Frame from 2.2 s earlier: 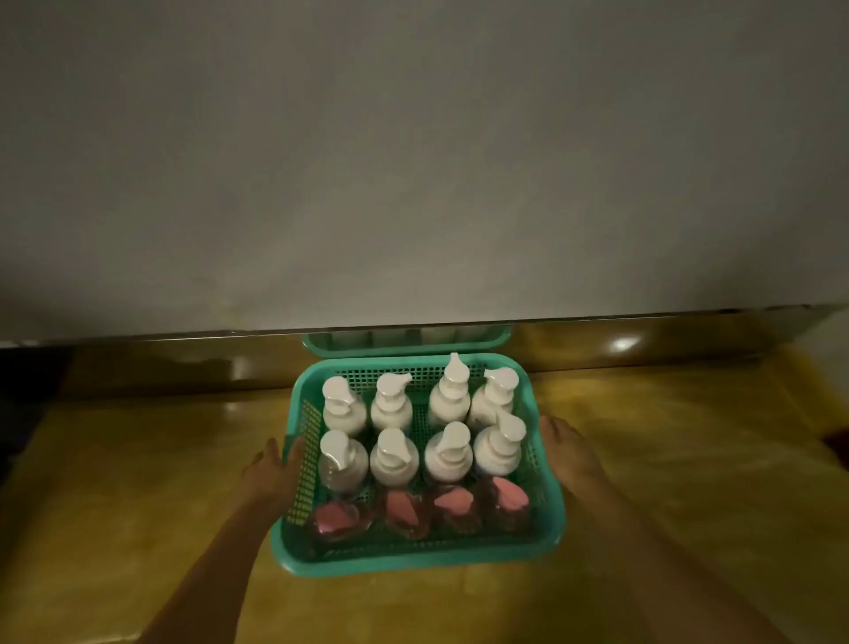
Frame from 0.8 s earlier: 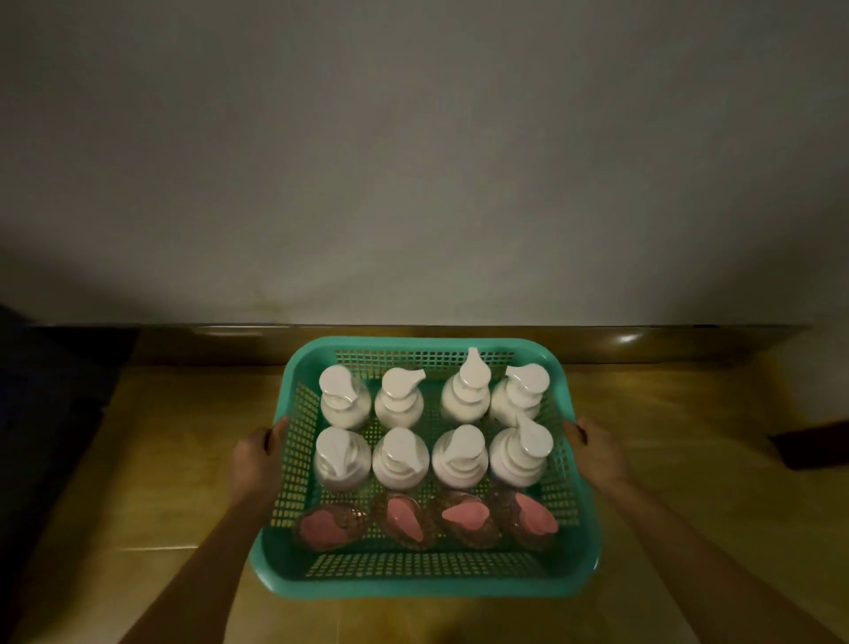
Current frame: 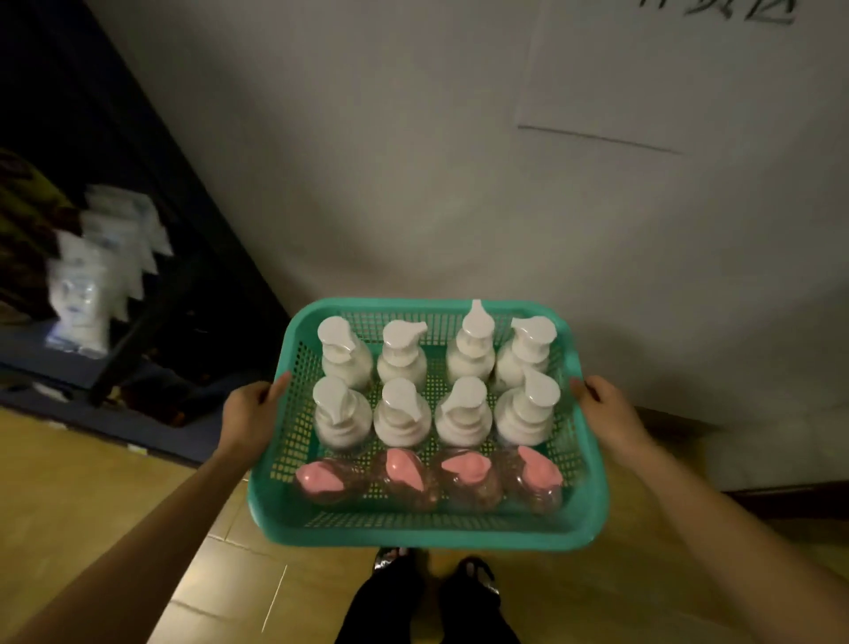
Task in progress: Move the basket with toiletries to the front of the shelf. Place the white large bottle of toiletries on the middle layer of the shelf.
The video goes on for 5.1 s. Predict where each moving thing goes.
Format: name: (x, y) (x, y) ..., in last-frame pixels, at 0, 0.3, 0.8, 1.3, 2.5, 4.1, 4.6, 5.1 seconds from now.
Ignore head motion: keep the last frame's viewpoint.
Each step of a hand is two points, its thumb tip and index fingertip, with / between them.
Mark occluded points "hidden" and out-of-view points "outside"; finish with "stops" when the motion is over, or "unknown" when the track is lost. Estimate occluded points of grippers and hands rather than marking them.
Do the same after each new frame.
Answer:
teal plastic basket: (428, 425) (386, 460) outside outside hidden outside outside outside
large white pump bottle: (345, 355) (266, 411) outside hidden hidden outside outside outside
large white pump bottle: (402, 355) (331, 384) outside outside hidden outside outside outside
large white pump bottle: (471, 345) (402, 348) outside outside hidden outside outside outside
large white pump bottle: (524, 352) (460, 337) (111, 615) outside hidden outside outside outside
small white bottle with blue label: (341, 413) (285, 475) outside outside hidden outside outside outside
small white bottle with blue label: (402, 413) (354, 446) outside outside hidden outside outside outside
small white bottle with blue label: (463, 413) (418, 421) outside outside hidden outside outside outside
small white bottle with blue label: (527, 409) (480, 395) (208, 626) outside hidden outside outside outside
left hand: (287, 373)/(282, 410) (201, 458)/(218, 502) outside unknown
right hand: (569, 377)/(570, 399) (511, 343)/(517, 367) (226, 492)/(246, 497) outside unknown

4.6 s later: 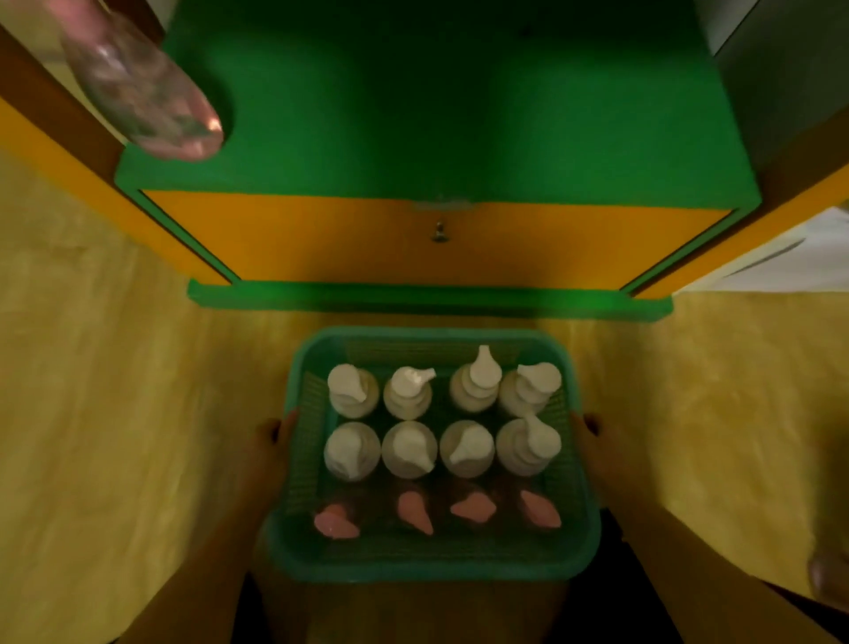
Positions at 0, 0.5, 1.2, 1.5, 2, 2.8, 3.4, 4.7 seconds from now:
large white pump bottle: (330, 375) (355, 385) (354, 388) (316, 364) hidden hidden hidden hidden
large white pump bottle: (402, 376) (410, 385) (407, 385) (408, 356) hidden hidden hidden hidden
large white pump bottle: (489, 361) (480, 376) stops
large white pump bottle: (557, 371) (531, 385) stops
small white bottle with blue label: (315, 455) (346, 451) stops
small white bottle with blue label: (565, 443) (536, 441) stops

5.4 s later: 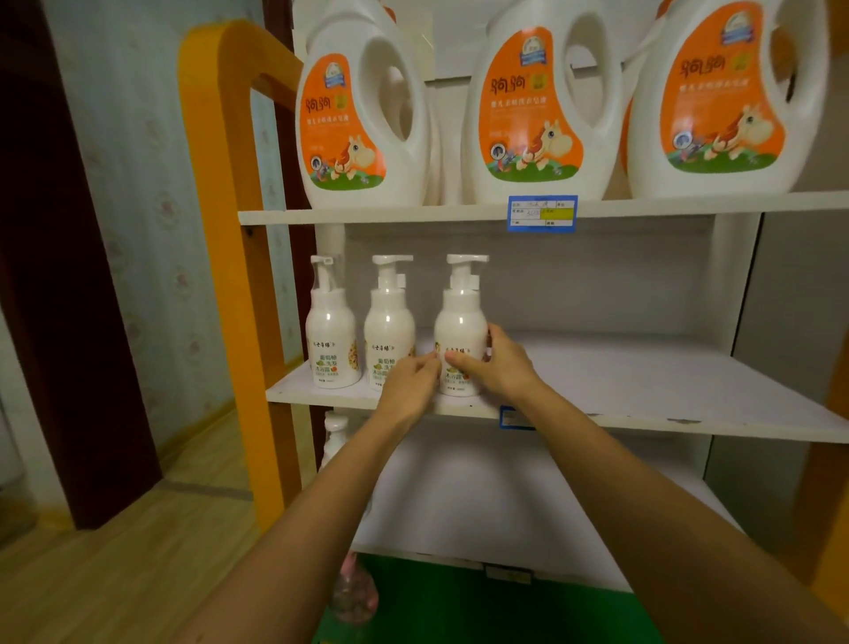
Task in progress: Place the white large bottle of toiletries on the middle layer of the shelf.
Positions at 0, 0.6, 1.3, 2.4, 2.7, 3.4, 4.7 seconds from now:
large white pump bottle: outside outside outside outside outside (434, 557) (467, 455)
large white pump bottle: outside outside outside outside outside (559, 393) (535, 331)
left hand: (438, 356)/(451, 377) (476, 536)/(467, 486) outside outside outside (469, 431)/(445, 422) (515, 340)/(473, 354)
right hand: (444, 354)/(471, 330) (533, 532)/(529, 483) outside outside (564, 621)/(571, 599) (539, 294)/(549, 292) (544, 370)/(539, 341)

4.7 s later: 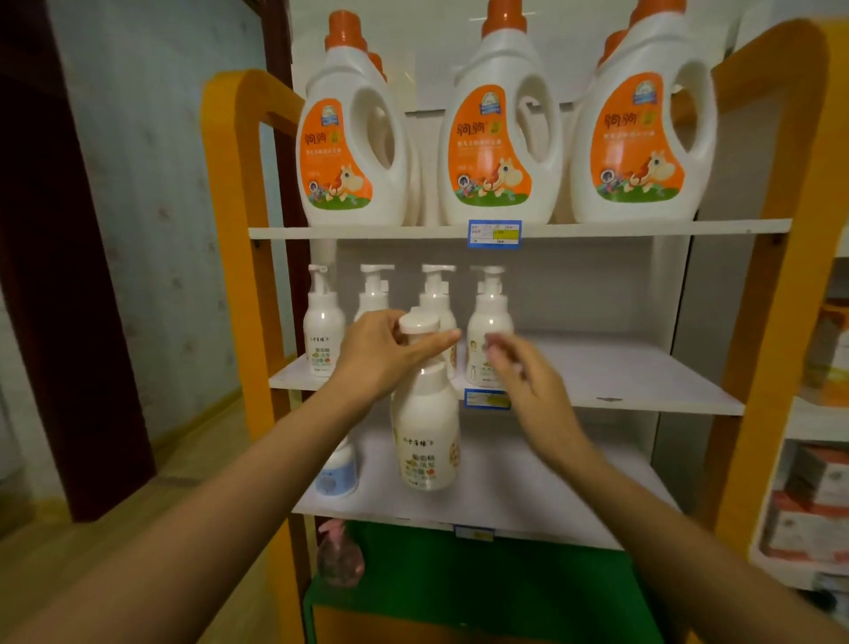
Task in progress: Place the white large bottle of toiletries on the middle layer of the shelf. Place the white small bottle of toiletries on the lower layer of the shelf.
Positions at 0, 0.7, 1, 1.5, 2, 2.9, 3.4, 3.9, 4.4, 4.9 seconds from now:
large white pump bottle: (424, 409) (572, 356) (566, 329) (551, 333) stops
small white bottle with blue label: outside outside outside outside outside outside outside outside (376, 572) (340, 489)
small white bottle with blue label: outside outside outside outside outside outside outside outside (453, 560) (407, 478)
left hand: (461, 330)/(434, 342) (544, 332)/(560, 355) (541, 345)/(561, 346) (532, 349)/(549, 350) (531, 370)/(538, 360) outside outside outside (400, 513)/(379, 467) (362, 436)/(338, 402)
right hand: (483, 352)/(484, 332) (553, 389)/(576, 358) (549, 357)/(570, 331) (538, 358)/(560, 335) (567, 395)/(570, 364) outside outside outside (449, 497)/(453, 476) (399, 420)/(402, 418)

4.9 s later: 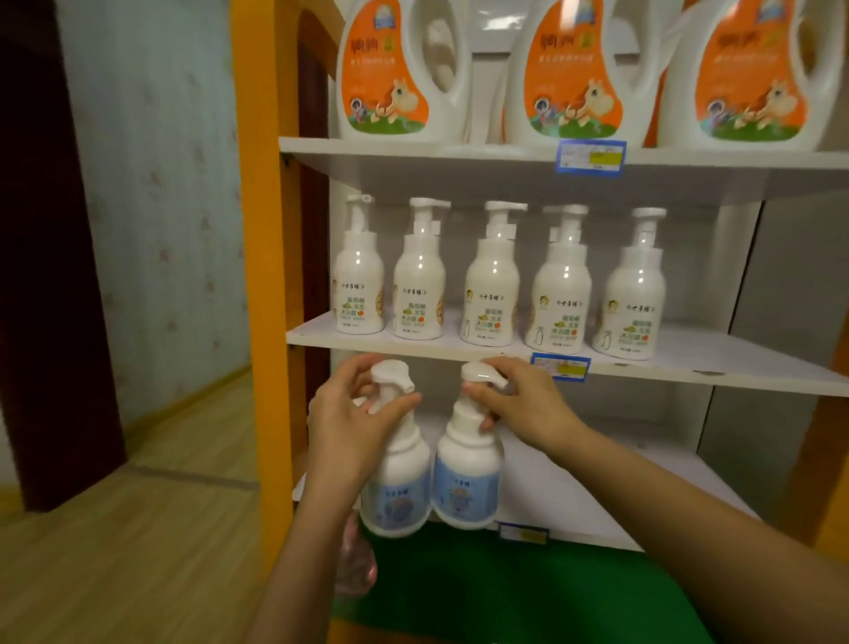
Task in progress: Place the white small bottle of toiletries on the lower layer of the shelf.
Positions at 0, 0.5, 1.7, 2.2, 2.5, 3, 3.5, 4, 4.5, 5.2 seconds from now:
small white bottle with blue label: (395, 458) (341, 466) (461, 492) (496, 448) (487, 450) stops
small white bottle with blue label: (468, 454) (424, 438) (431, 433) stops
left hand: (419, 395)/(387, 352) (364, 408)/(339, 369) (470, 432)/(452, 402) (471, 485)/(479, 458) unknown
right hand: (462, 380)/(465, 378) (420, 382)/(428, 378) (446, 527)/(460, 476) (484, 476)/(507, 437) (476, 478)/(496, 441) (484, 483)/(507, 444) outside outside outside outside/(595, 631)

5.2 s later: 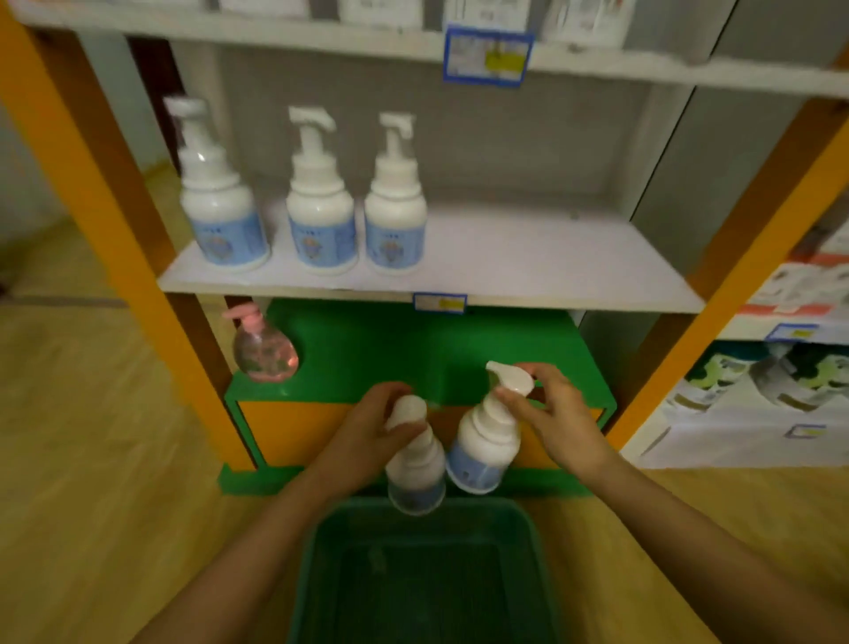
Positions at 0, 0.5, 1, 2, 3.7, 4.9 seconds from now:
small white bottle with blue label: (415, 459) (369, 325) (351, 272) (377, 282) (557, 223) (555, 207)
small white bottle with blue label: (486, 436) (463, 291) (475, 199) (471, 208) stops
left hand: (432, 425)/(418, 394) (380, 237)/(367, 207) (367, 195)/(349, 163) (383, 203)/(364, 177) (521, 272)/(530, 262) (458, 355)/(469, 358)
right hand: (496, 392)/(503, 373) (466, 208)/(478, 203) (475, 118)/(493, 111) (452, 214)/(474, 187) (549, 265)/(560, 230) (495, 414)/(481, 394)

